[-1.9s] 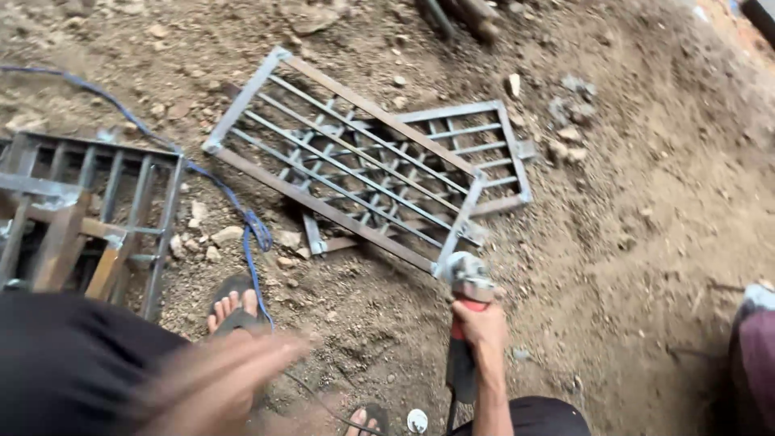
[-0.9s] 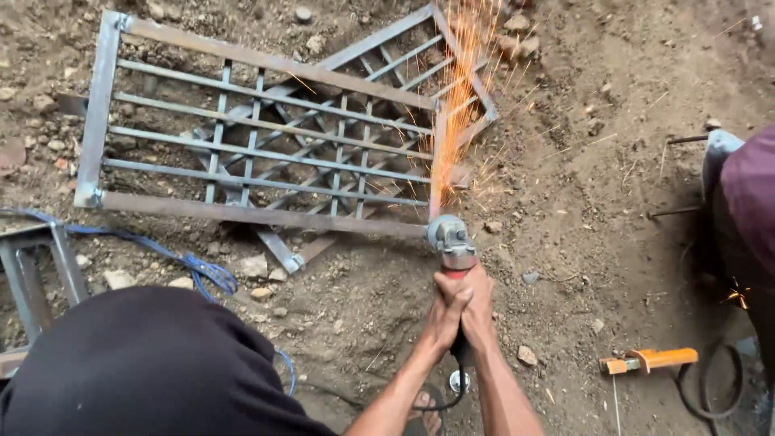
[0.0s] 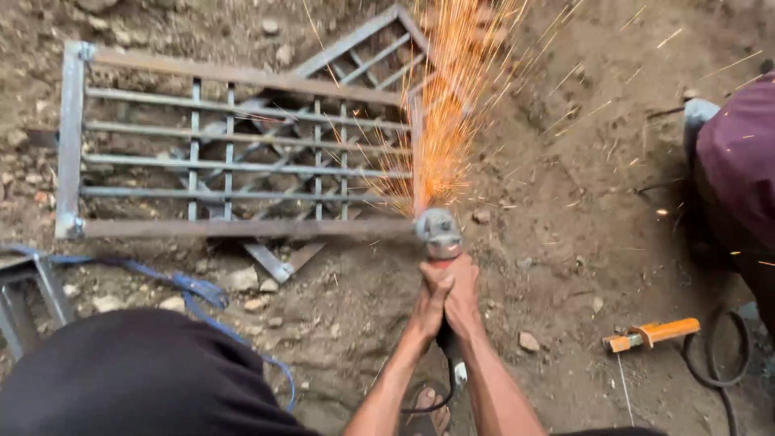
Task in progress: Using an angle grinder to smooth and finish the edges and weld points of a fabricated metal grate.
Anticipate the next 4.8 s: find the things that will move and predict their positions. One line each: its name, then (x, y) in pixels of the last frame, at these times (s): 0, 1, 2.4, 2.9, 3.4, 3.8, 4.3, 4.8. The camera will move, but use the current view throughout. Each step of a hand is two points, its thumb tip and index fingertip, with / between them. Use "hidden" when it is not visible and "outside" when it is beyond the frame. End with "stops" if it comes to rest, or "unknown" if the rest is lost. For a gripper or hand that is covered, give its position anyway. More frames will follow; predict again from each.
red and black angle grinder: (442, 262) (438, 257) (426, 228) (445, 267) (446, 271) (441, 270) stops
left hand: (453, 278)/(447, 262) (446, 275)/(444, 257) (446, 278)/(459, 262) (451, 287)/(449, 269) stops
right hand: (425, 266)/(439, 268) (419, 263)/(435, 261) (404, 238)/(415, 243) (428, 272)/(443, 271) (427, 276)/(450, 272) (427, 278)/(442, 272) (423, 275)/(451, 266) (422, 277)/(440, 269)

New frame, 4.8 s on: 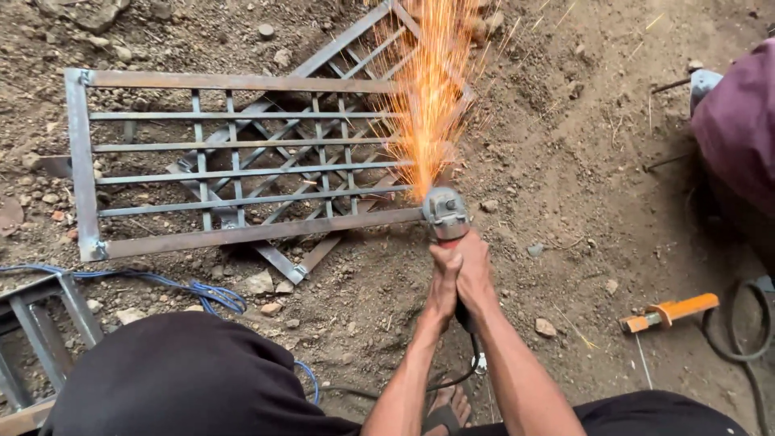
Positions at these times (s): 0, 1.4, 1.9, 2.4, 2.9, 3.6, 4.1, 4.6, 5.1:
red and black angle grinder: (451, 242) (453, 238) (455, 169) (437, 133) (435, 126) (430, 117) stops
left hand: (459, 258)/(459, 235) (462, 256)/(461, 240) (468, 175)/(453, 183) (454, 129)/(431, 159) (444, 112)/(421, 126) (438, 116)/(419, 125) (439, 113)/(432, 119) (437, 118)/(436, 124) (434, 116)/(440, 117)
right hand: (434, 250)/(451, 241) (437, 246)/(459, 239) (443, 173)/(464, 178) (429, 143)/(440, 148) (431, 143)/(448, 147) (417, 125)/(431, 127) (418, 117)/(433, 113) (414, 115)/(436, 108) (412, 112)/(431, 112)

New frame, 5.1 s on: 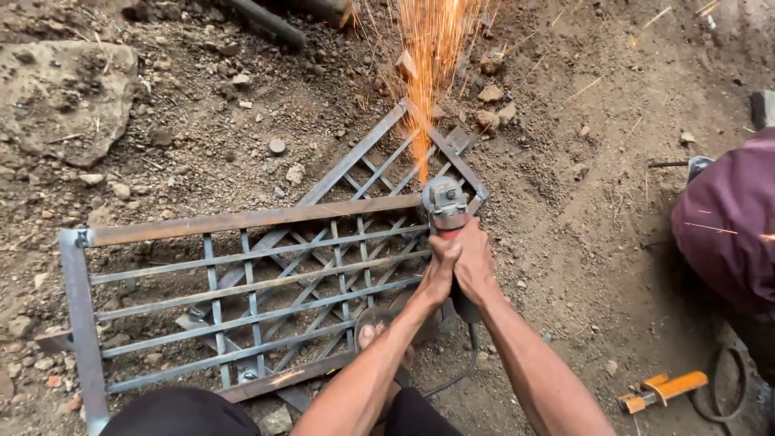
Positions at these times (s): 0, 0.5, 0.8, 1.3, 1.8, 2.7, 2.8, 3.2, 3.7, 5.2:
red and black angle grinder: (449, 233) (452, 231) (448, 229) (452, 230) (451, 225) (450, 228) (449, 222) (445, 222) (434, 204) (238, 255)
left hand: (457, 245)/(457, 227) (460, 246)/(456, 232) (458, 243)/(455, 222) (459, 244)/(452, 228) (455, 239)/(452, 227) (455, 239)/(455, 221) (455, 236)/(451, 221) (452, 230)/(446, 225) (450, 211)/(429, 198) (231, 271)/(253, 239)
right hand: (433, 236)/(452, 231) (435, 235)/(448, 229) (433, 236)/(445, 235) (435, 234)/(457, 224) (432, 231)/(449, 225) (433, 230)/(447, 223) (432, 230)/(447, 221) (427, 226)/(443, 220) (419, 200)/(436, 200) (234, 269)/(251, 259)

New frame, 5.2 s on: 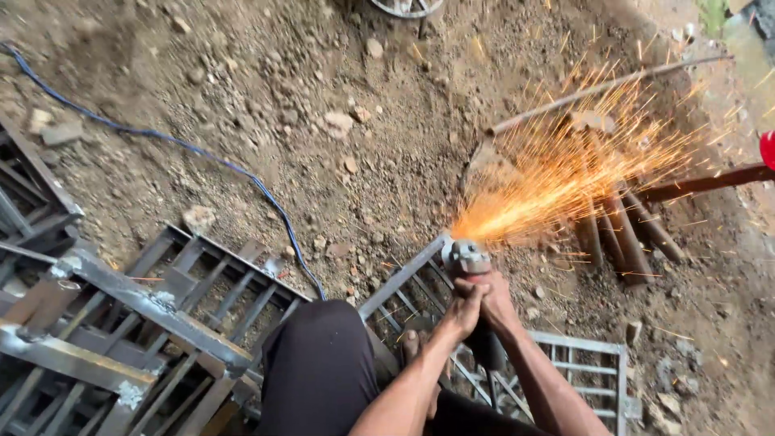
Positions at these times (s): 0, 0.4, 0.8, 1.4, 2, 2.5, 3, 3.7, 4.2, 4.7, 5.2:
left hand: (486, 285)/(484, 282) (479, 284)/(469, 280) (483, 279)/(467, 277) (487, 278)/(470, 283) (486, 279)/(479, 278) (485, 277)/(483, 283) (487, 277)/(484, 278) (488, 280)/(493, 286) (486, 278)/(486, 276) stops

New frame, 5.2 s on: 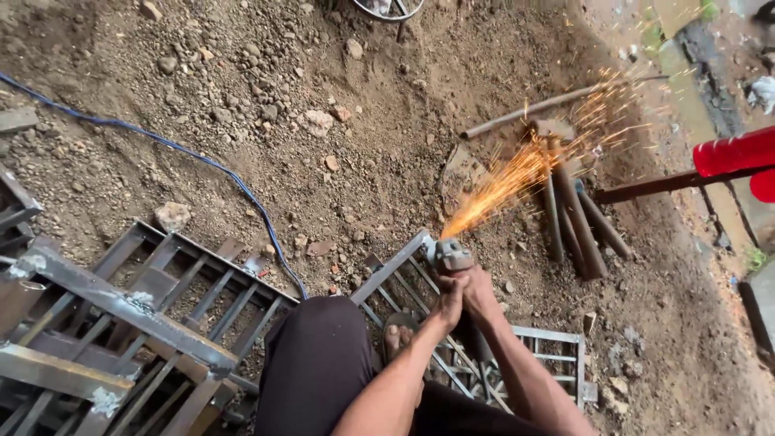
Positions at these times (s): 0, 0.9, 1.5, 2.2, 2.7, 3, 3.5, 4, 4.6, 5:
red and black angle grinder: (457, 275) (452, 276) (458, 355) (374, 368) (367, 365) (374, 362) (375, 361) (375, 363) (375, 349) (373, 350)
left hand: (462, 278)/(457, 275) (461, 278)/(461, 277) (480, 371)/(463, 359) (388, 376)/(379, 360) (379, 383)/(366, 356) (385, 371)/(376, 353) (382, 381)/(372, 353) (376, 389)/(377, 363) (374, 389)/(374, 366) (372, 401)/(372, 369)
right hand: (448, 275)/(442, 275) (444, 276)/(447, 274) (438, 359)/(448, 348) (358, 379)/(368, 359) (361, 376)/(372, 366) (361, 382)/(367, 371) (364, 370)/(371, 366) (361, 369)/(376, 364) (366, 340)/(384, 341) (377, 338)/(370, 334)

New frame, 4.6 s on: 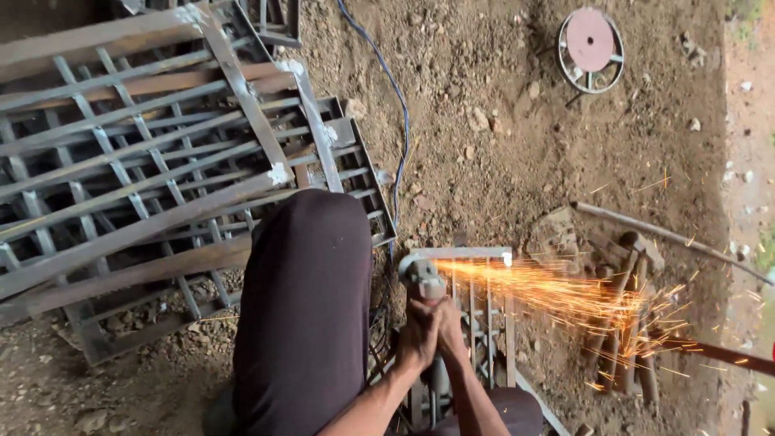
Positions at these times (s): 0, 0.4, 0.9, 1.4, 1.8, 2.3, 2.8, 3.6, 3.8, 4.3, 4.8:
red and black angle grinder: (431, 302) (431, 300) (429, 295) (431, 299) (434, 301) (439, 302) (437, 302) (438, 302) (435, 302) (444, 307) (448, 304)
left hand: (437, 309)/(431, 307) (440, 307)/(433, 303) (439, 302)/(432, 306) (440, 307)/(431, 304) (443, 306)/(431, 301) (451, 308)/(435, 304) (450, 308)/(437, 307) (454, 309)/(441, 305) (451, 310)/(443, 308) (456, 308)/(446, 305) (460, 310)/(454, 308)
right hand: (418, 300)/(428, 312) (425, 306)/(419, 301) (423, 305)/(426, 301) (418, 303)/(431, 309) (422, 303)/(421, 306) (422, 302)/(428, 309) (429, 308)/(433, 305) (426, 306)/(441, 304) (426, 308)/(437, 312) (439, 304)/(442, 308) (439, 314)/(443, 319)

